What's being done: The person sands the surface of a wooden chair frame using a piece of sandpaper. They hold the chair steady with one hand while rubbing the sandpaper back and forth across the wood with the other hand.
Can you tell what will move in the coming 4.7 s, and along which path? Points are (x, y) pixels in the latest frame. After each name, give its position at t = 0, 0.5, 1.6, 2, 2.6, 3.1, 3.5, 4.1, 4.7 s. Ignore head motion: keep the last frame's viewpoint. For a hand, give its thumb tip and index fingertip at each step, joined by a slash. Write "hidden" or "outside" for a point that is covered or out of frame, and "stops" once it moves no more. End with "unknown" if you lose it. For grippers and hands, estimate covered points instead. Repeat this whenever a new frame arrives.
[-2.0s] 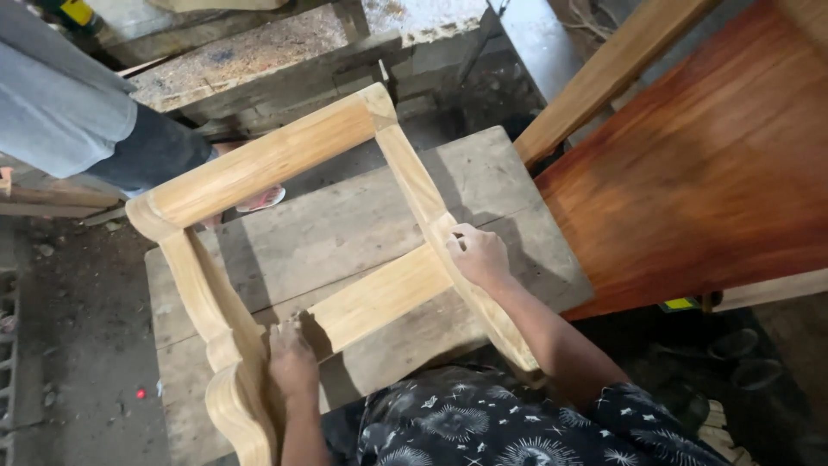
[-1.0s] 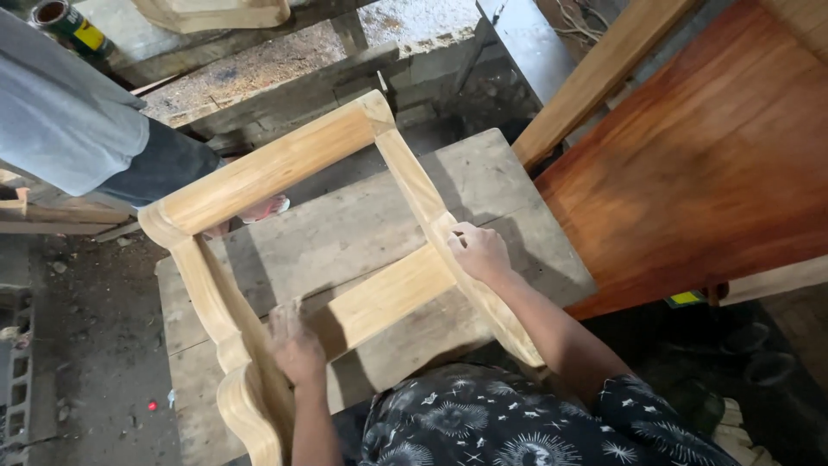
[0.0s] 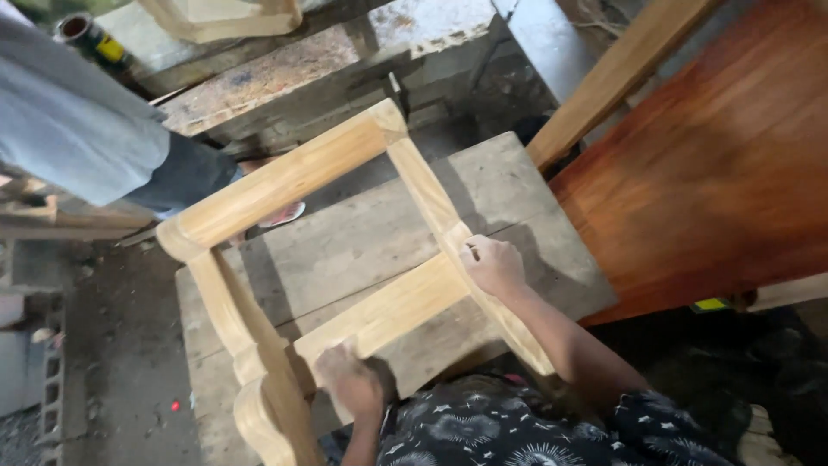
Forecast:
small piece of sandpaper: (339, 353) (379, 327) (370, 338) (441, 290) (415, 280) (335, 356) (415, 284) (315, 338) (353, 329)
left hand: (354, 361)/(347, 340) (400, 339)/(391, 315) (379, 351)/(378, 332) (443, 305)/(443, 286) (429, 292)/(423, 275) (347, 363)/(343, 345) (426, 294)/(424, 279) (340, 339)/(318, 328) (374, 339)/(363, 317)

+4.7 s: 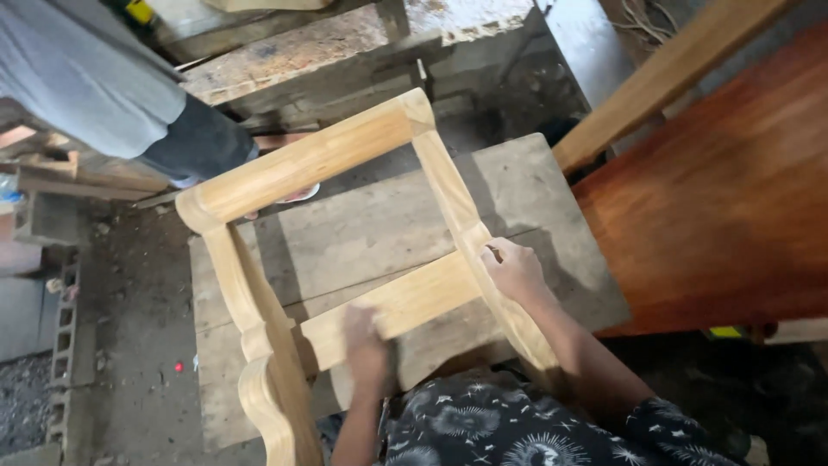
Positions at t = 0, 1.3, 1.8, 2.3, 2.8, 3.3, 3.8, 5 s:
small piece of sandpaper: (360, 318) (447, 260) (398, 328) (432, 281) (344, 317) (297, 324) (341, 311) (374, 301)
left hand: (380, 331)/(370, 308) (446, 281)/(451, 262) (400, 358)/(398, 324) (243, 296)/(200, 300) (252, 318)/(243, 312) (248, 320)/(239, 304) (249, 316)/(237, 295) (255, 318)/(235, 294)
right hand: (485, 251)/(484, 249) (489, 251)/(486, 248) (398, 342)/(397, 300) (422, 302)/(418, 287) (392, 313)/(380, 293) (297, 349)/(282, 330) (342, 320)/(327, 308) (380, 315)/(376, 299)

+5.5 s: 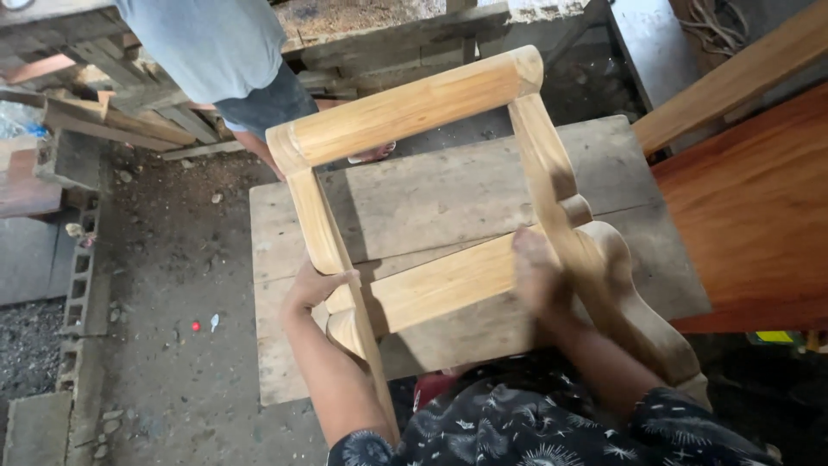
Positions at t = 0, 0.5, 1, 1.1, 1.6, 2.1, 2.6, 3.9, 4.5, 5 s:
small piece of sandpaper: (528, 241) (475, 261) (387, 283) (409, 284) (404, 272) (513, 240) (504, 246) (524, 262) (535, 266) (500, 268)
left hand: (363, 274)/(336, 250) (355, 269)/(336, 259) (353, 266)/(336, 264) (354, 269)/(336, 265) (351, 260)/(338, 268) (358, 256)/(332, 248) (353, 262)/(332, 249) (346, 259)/(328, 246) stops
right hand: (509, 259)/(501, 236) (445, 291)/(432, 270) (387, 312)/(373, 293) (416, 302)/(400, 286) (433, 288)/(422, 269) (510, 257)/(497, 241) (492, 268)/(487, 245) (510, 288)/(505, 269) (515, 285)/(514, 266) (472, 293)/(467, 268)

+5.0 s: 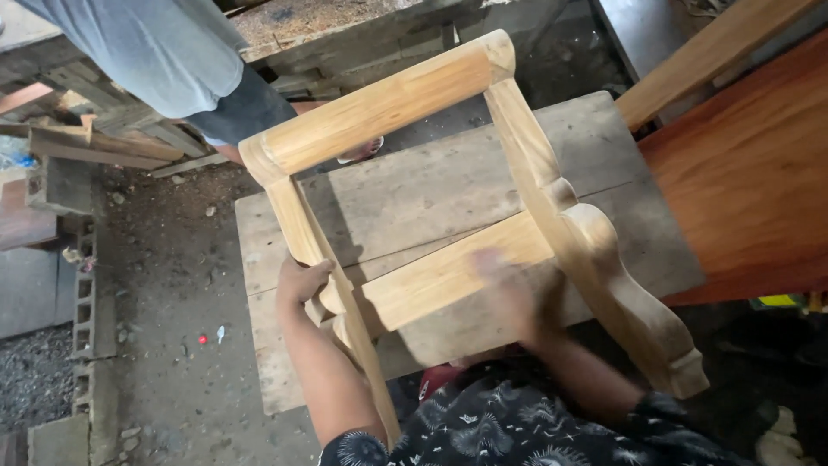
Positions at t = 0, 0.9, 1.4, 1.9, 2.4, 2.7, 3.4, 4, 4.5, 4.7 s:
small piece of sandpaper: (486, 261) (381, 298) (465, 242) (514, 240) (395, 274) (381, 282) (387, 292) (455, 281) (488, 286) (509, 264)
right hand: (461, 289)/(454, 264) (392, 320)/(389, 309) (463, 262)/(453, 243) (503, 257)/(498, 243) (387, 302)/(372, 279) (368, 313)/(362, 302) (397, 311)/(387, 294) (450, 295)/(435, 281) (483, 298)/(472, 289) (499, 281)/(495, 266)

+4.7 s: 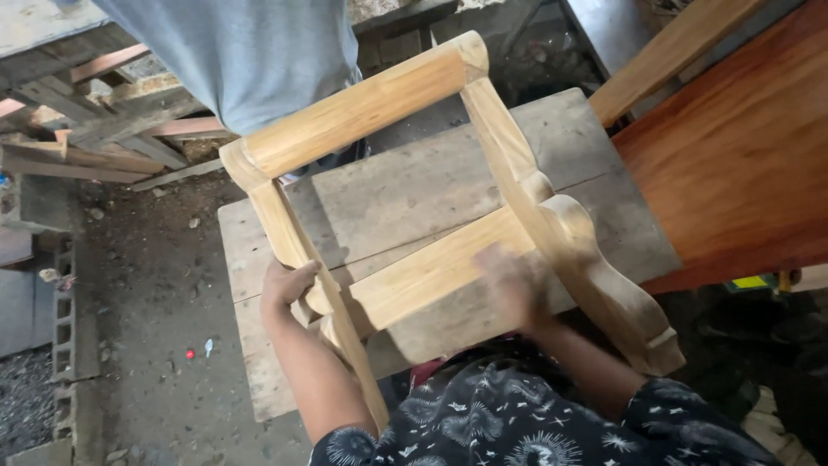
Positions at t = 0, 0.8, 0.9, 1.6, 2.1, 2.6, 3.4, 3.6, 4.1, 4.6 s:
small piece of sandpaper: (492, 258) (516, 255) (518, 253) (485, 258) (510, 238) (435, 273) (462, 264) (502, 246) (464, 265) (454, 271)
right hand: (483, 275)/(478, 261) (536, 256)/(524, 241) (517, 256)/(502, 242) (480, 257)/(477, 254) (504, 255)/(499, 231) (451, 290)/(444, 268) (506, 248)/(513, 229) (505, 233)/(506, 229) (469, 295)/(462, 266) (479, 264)/(479, 244)

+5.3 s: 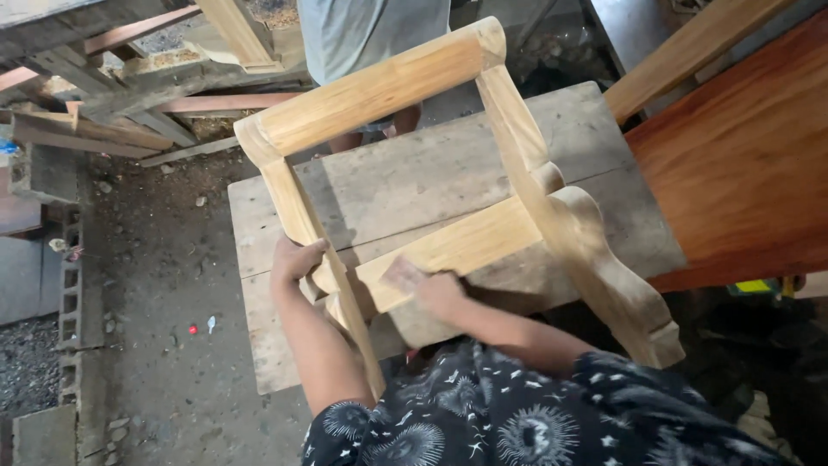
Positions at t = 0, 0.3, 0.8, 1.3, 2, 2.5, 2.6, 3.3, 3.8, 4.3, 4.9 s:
small piece of sandpaper: (402, 273) (508, 217) (509, 221) (425, 248) (416, 253) (369, 265) (370, 262) (371, 265) (406, 252) (504, 209) (456, 228)
right hand: (442, 284)/(423, 277) (478, 249)/(464, 228) (503, 232)/(496, 210) (428, 263)/(414, 247) (420, 277)/(404, 257) (375, 295)/(360, 282) (382, 292)/(371, 281) (378, 299)/(371, 278) (396, 290)/(389, 261) (476, 235)/(487, 199) (433, 268)/(429, 249)

